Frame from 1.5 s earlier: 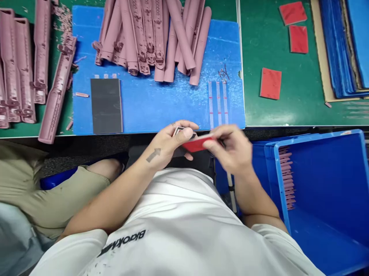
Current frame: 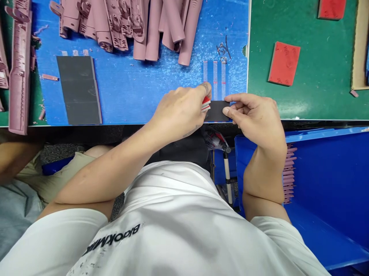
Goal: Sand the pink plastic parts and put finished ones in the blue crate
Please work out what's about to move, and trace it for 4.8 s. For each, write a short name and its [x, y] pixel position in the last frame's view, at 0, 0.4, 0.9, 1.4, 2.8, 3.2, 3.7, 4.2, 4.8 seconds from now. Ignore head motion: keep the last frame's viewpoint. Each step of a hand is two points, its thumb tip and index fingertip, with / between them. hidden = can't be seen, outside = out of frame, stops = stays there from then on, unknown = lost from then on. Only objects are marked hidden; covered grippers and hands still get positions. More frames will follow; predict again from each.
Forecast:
stack of red-backed sanding pads: [206, 103] [204, 114] [203, 95] [198, 69] [204, 78] [205, 80] [207, 83] [200, 67] [189, 40]
black sanding pad with red back: hidden hidden [207, 107] [219, 87] [217, 90] stops
left hand: [210, 112]/[208, 106] [207, 120]/[211, 118] [228, 35]/[217, 84] [220, 85]/[221, 73] [203, 86]/[211, 83] [205, 88]/[210, 86] [209, 87]/[216, 87] [236, 53]/[211, 85] [208, 66]/[217, 40]
right hand: [220, 108]/[222, 103] [224, 111]/[222, 109] [215, 104]/[213, 100] [226, 78]/[227, 70] [222, 86]/[224, 82] [220, 85]/[225, 83] [217, 90]/[222, 87] [202, 99]/[202, 84] [229, 72]/[225, 72]

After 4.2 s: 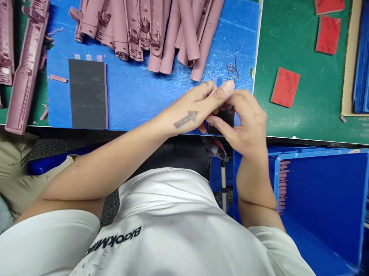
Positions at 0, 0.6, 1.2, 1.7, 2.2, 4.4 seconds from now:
stack of red-backed sanding pads: [211, 87] [205, 65] [228, 67] [228, 73] hidden hidden
left hand: [250, 87]/[221, 106] [220, 89]/[230, 67] [211, 79]/[227, 73] [211, 81]/[226, 76] [225, 90]/[229, 92] [134, 120]/[140, 109]
right hand: [211, 117]/[213, 104] [240, 98]/[235, 96] [227, 86]/[232, 77] [229, 88]/[231, 81] [230, 92]/[230, 82] unknown

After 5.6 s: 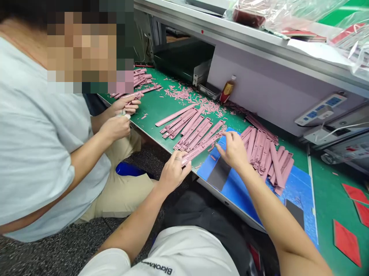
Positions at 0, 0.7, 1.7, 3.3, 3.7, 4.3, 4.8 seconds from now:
long pink plastic part: [202, 147] [335, 166] outside outside outside outside [329, 253]
long pink plastic part: [208, 136] [214, 131] [229, 136] [228, 146] [236, 147] [239, 144] [212, 170]
left hand: [189, 161]/[189, 155] [213, 135]/[212, 137] [241, 160]/[223, 169] [245, 167]/[219, 170] [248, 170]/[223, 176] [243, 166]/[224, 174] [219, 177]/[214, 178]
right hand: [216, 144]/[216, 138] [302, 173]/[289, 184] [340, 231]/[323, 244] [362, 244]/[342, 259] [353, 238]/[339, 258] [351, 234]/[338, 256] [309, 251]/[311, 250]

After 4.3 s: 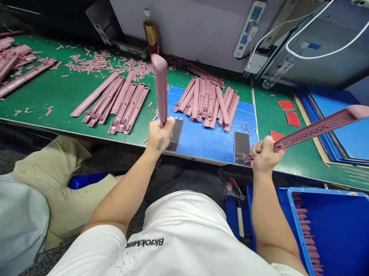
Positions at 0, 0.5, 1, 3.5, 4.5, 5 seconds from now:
long pink plastic part: [308, 133] [264, 154] [304, 149] [276, 102] [310, 150] [276, 108]
long pink plastic part: [161, 94] [150, 135] [135, 135] hidden [134, 114] [173, 81]
left hand: [177, 116]/[165, 133] [158, 138]/[160, 142] [162, 139]/[163, 134] unknown
right hand: [268, 131]/[266, 152] [249, 159]/[254, 159] [267, 145]/[269, 145] [260, 106]/[258, 125] [259, 125]/[256, 141] [263, 118]/[258, 135]

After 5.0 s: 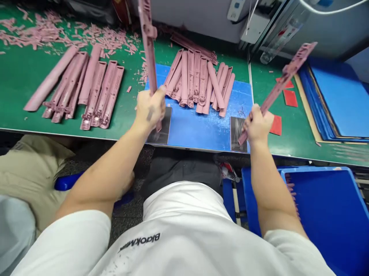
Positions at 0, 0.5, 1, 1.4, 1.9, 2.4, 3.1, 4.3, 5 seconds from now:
long pink plastic part: [278, 90] [290, 80] [243, 102] [214, 86] hidden hidden hidden hidden hidden
long pink plastic part: [150, 57] [137, 48] [164, 103] [178, 85] hidden hidden hidden hidden hidden
long pink plastic part: [112, 97] [112, 97] [112, 97] [112, 97] [112, 97] [124, 90] [98, 103] [290, 125] [275, 105]
long pink plastic part: [93, 95] [93, 95] [93, 95] [93, 95] [93, 95] [91, 114] [112, 123] [148, 68] [176, 80]
left hand: [163, 85]/[154, 109] [162, 83]/[160, 107] [178, 79]/[179, 73] [179, 79]/[175, 72] [133, 94]/[139, 89] [99, 109]/[98, 108] [102, 107]/[99, 116] [166, 94]/[159, 111] [164, 98]/[154, 121]
right hand: [262, 103]/[255, 123] [266, 94]/[254, 114] [217, 83]/[213, 87] [202, 87]/[201, 78] [142, 87]/[155, 97] [127, 91]/[132, 98] [89, 90]/[116, 104] [255, 123]/[252, 142] [239, 122]/[235, 138]

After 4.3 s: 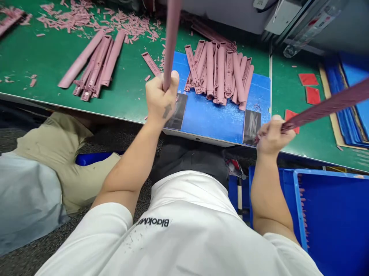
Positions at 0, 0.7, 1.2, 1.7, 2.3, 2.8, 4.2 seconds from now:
long pink plastic part: [320, 110] [305, 87] [307, 75] [312, 96] [307, 130] [319, 120] [330, 96]
long pink plastic part: [171, 42] [199, 55] [190, 57] [173, 57] [129, 59] [127, 59] [137, 38]
left hand: [186, 73]/[177, 90] [186, 72]/[172, 99] [199, 83]/[183, 110] [192, 83]/[173, 107] [166, 75]/[160, 99] [166, 73]/[156, 99] [169, 58]/[161, 86]
right hand: [278, 108]/[269, 130] [259, 107]/[250, 126] [258, 105]/[250, 123] [269, 109]/[253, 123] [294, 113]/[284, 130] [294, 111]/[282, 131] [302, 91]/[286, 114]

